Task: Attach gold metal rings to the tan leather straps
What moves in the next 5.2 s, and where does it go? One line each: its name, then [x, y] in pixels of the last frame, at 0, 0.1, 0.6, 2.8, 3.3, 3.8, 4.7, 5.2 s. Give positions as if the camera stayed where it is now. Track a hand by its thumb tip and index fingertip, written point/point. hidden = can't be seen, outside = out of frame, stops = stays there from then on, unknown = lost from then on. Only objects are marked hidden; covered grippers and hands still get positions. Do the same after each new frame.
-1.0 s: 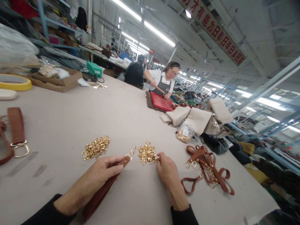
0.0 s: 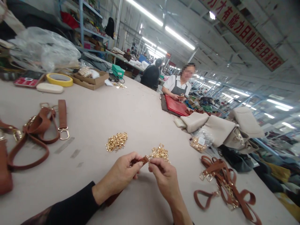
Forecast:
tan leather strap with gold clasp: [126, 182] [125, 181] [128, 180] hidden [219, 169] stops
tan leather strap with gold clasp: [4, 166] [4, 166] [4, 166] [4, 166] outside outside [96, 171] [127, 172]
left hand: [146, 160]/[145, 164] [145, 159]/[144, 164] [144, 161]/[147, 163] [125, 147]/[129, 143] unknown
right hand: [154, 164]/[151, 164] [147, 165]/[144, 166] [146, 165]/[143, 164] unknown

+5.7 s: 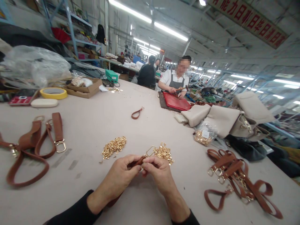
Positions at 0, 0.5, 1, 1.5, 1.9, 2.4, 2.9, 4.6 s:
tan leather strap with gold clasp: [126, 180] [132, 168] [133, 180] [126, 179] [124, 188] [126, 183] [128, 179] [137, 169]
left hand: [144, 166]/[149, 162] [144, 168]/[148, 163] [143, 166]/[145, 160] [140, 159]/[140, 156] [144, 167]/[143, 167] [144, 163]/[144, 167] [140, 166]/[145, 167] [145, 166]/[144, 161]
right hand: [143, 164]/[142, 165] [142, 166]/[146, 167] [146, 164]/[150, 163] [173, 168]/[167, 163] [170, 162]/[165, 162] [146, 168]/[144, 170] [147, 168]/[143, 172] [142, 169]/[135, 164]

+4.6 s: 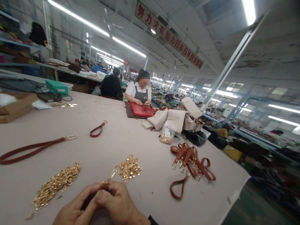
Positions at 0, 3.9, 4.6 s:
tan leather strap with gold clasp: hidden [70, 176] [88, 198]
left hand: [107, 191]/[107, 185] [82, 167]/[84, 158] [104, 188]/[111, 177]
right hand: [98, 196]/[92, 194] [102, 188]/[104, 185] [107, 181]/[108, 182]

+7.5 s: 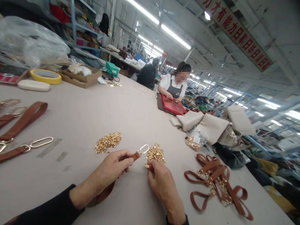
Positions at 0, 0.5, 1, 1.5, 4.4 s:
tan leather strap with gold clasp: [115, 178] [118, 175] [121, 171] [125, 168] hidden

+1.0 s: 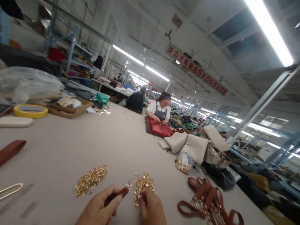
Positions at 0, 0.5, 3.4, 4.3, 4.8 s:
tan leather strap with gold clasp: [107, 215] [111, 209] hidden hidden hidden
tan leather strap with gold clasp: [5, 193] [5, 193] hidden outside outside
right hand: [144, 198]/[140, 197] [129, 199]/[128, 198] [96, 190]/[90, 194] [126, 202]/[126, 201] [120, 208]/[124, 207]

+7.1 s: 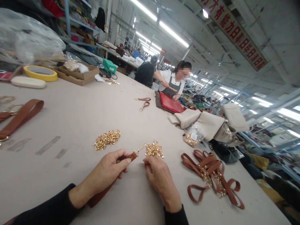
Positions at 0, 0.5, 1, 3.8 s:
tan leather strap with gold clasp: [22, 117] [22, 117] [22, 117] [6, 118]
left hand: [134, 158]/[132, 163] [134, 161]/[131, 165] [134, 161]/[134, 166] [31, 118]/[12, 117]
right hand: [150, 166]/[144, 164] [148, 165]/[142, 165] [137, 165]/[136, 165] [199, 157]/[194, 154]

